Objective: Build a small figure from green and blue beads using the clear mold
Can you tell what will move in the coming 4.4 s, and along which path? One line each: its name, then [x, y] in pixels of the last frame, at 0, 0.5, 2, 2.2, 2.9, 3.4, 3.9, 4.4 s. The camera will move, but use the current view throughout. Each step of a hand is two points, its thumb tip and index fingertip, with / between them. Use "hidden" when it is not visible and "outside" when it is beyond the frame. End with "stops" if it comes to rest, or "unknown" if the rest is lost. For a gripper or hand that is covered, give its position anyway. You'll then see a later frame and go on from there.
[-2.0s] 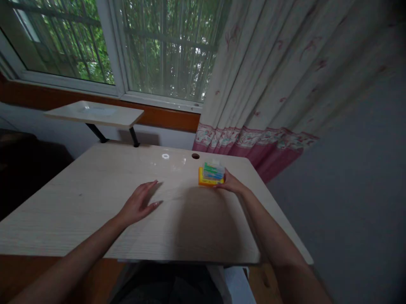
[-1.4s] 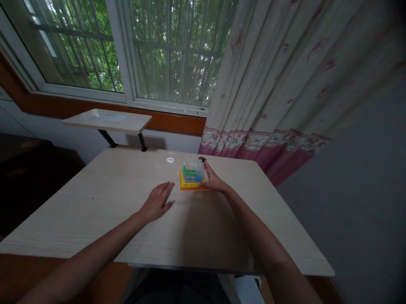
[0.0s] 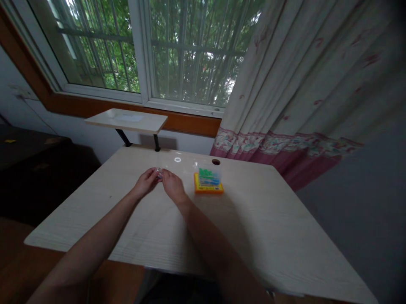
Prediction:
small clear plastic box: [159, 174] [156, 172] [164, 175] [164, 170] [144, 165] [143, 164] [146, 163] [146, 163]
clear box for green beads: [209, 173] [209, 173] [209, 173] [209, 173] [209, 173] [209, 173] [208, 173] [194, 167]
green beads: [206, 173] [206, 173] [206, 173] [206, 173] [206, 173] [206, 173] [206, 173] [190, 167]
left hand: [158, 172]/[160, 171] [155, 174]/[158, 169] [154, 184]/[165, 172] [156, 179]/[161, 166] [136, 166]/[129, 161] [135, 169]/[126, 169] [141, 170]/[134, 169] [156, 171]/[150, 156]
right hand: [163, 176]/[161, 171] [162, 175]/[160, 171] [175, 176]/[171, 174] [173, 173]/[171, 171] unknown

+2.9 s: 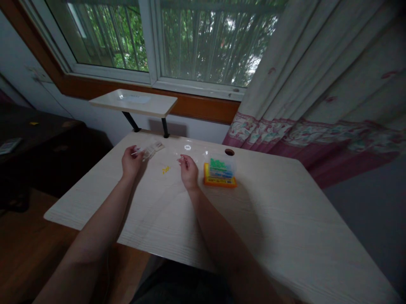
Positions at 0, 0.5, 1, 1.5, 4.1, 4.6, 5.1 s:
clear box for green beads: [221, 165] [221, 165] [220, 164] [205, 156] [173, 157] [172, 160] [172, 161]
green beads: [218, 164] [218, 164] [218, 164] [200, 156] [167, 159] [170, 165] [170, 168]
left hand: [144, 151]/[138, 146] [143, 155]/[134, 154] [149, 155]/[142, 154] [163, 158]/[157, 142] [165, 162]/[167, 151] unknown

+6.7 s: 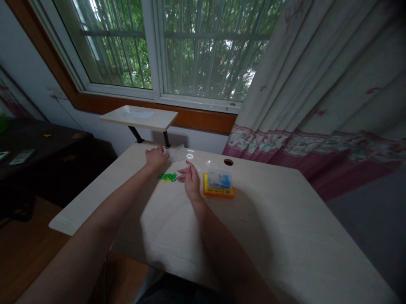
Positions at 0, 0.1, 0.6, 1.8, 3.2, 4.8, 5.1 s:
clear box for blue beads: [219, 178] [219, 178] [219, 178] [219, 177] [169, 172] [173, 167] [175, 169]
blue beads: [224, 180] [224, 180] [224, 180] [223, 178] [169, 175] [167, 170] [168, 170]
left hand: [167, 154]/[162, 151] [167, 155]/[163, 152] [168, 163]/[166, 161] [181, 186]/[183, 177] [172, 169]/[169, 163] [167, 166]/[166, 163] [167, 170]/[167, 166]
right hand: [188, 166]/[186, 162] [187, 166]/[185, 162] [183, 164]/[180, 158] [221, 183]/[220, 172] [176, 178]/[172, 170] [187, 165]/[186, 162] [188, 169]/[187, 166]

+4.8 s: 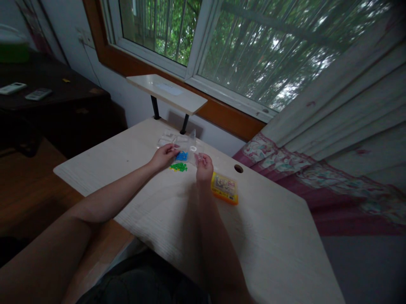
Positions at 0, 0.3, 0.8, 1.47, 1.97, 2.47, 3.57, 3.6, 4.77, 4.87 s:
clear box for blue beads: [185, 155] [186, 157] [188, 160] [188, 159] [171, 142] [150, 138] [163, 138] [159, 139] stops
clear box for cream beads: [226, 183] [226, 183] [226, 183] [226, 183] [226, 183] [226, 183] [220, 174] [220, 173] [180, 157] [179, 156]
left hand: [180, 152]/[179, 148] [178, 156]/[178, 152] [175, 162]/[183, 157] [175, 162]/[181, 156] [166, 140]/[164, 139] [139, 133]/[136, 128] [160, 140]/[154, 132] [161, 140]/[155, 131] [182, 158]/[183, 154] [181, 158]/[182, 154]
right hand: [200, 157]/[199, 154] [199, 162]/[198, 158] [200, 169]/[199, 164] [203, 168]/[202, 161] [200, 155]/[201, 147] [227, 176]/[227, 169] unknown

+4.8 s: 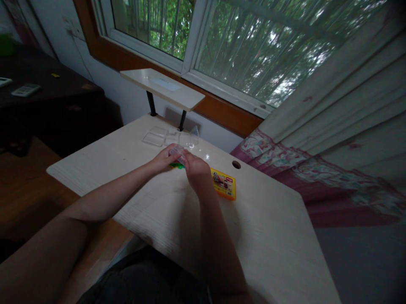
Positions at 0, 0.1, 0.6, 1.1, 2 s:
right hand: [183, 160]/[180, 151] [183, 159]/[180, 150] [182, 157]/[180, 150] [187, 154]/[187, 153] [197, 163]/[192, 160]

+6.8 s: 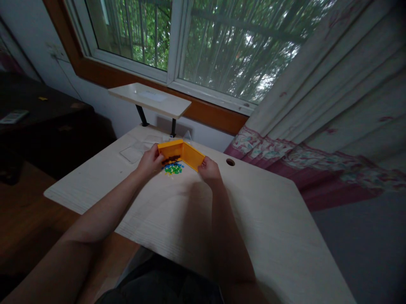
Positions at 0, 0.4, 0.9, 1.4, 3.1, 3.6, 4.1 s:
yellow-orange plastic case: [182, 154] [184, 160] [185, 159] [190, 157] [203, 152] stops
dark brown beads: [171, 159] [170, 165] [177, 172] stops
right hand: [200, 167]/[195, 158] [207, 169]/[199, 164] [205, 165]/[199, 163] [207, 157]/[206, 157] [214, 143]/[213, 144] unknown

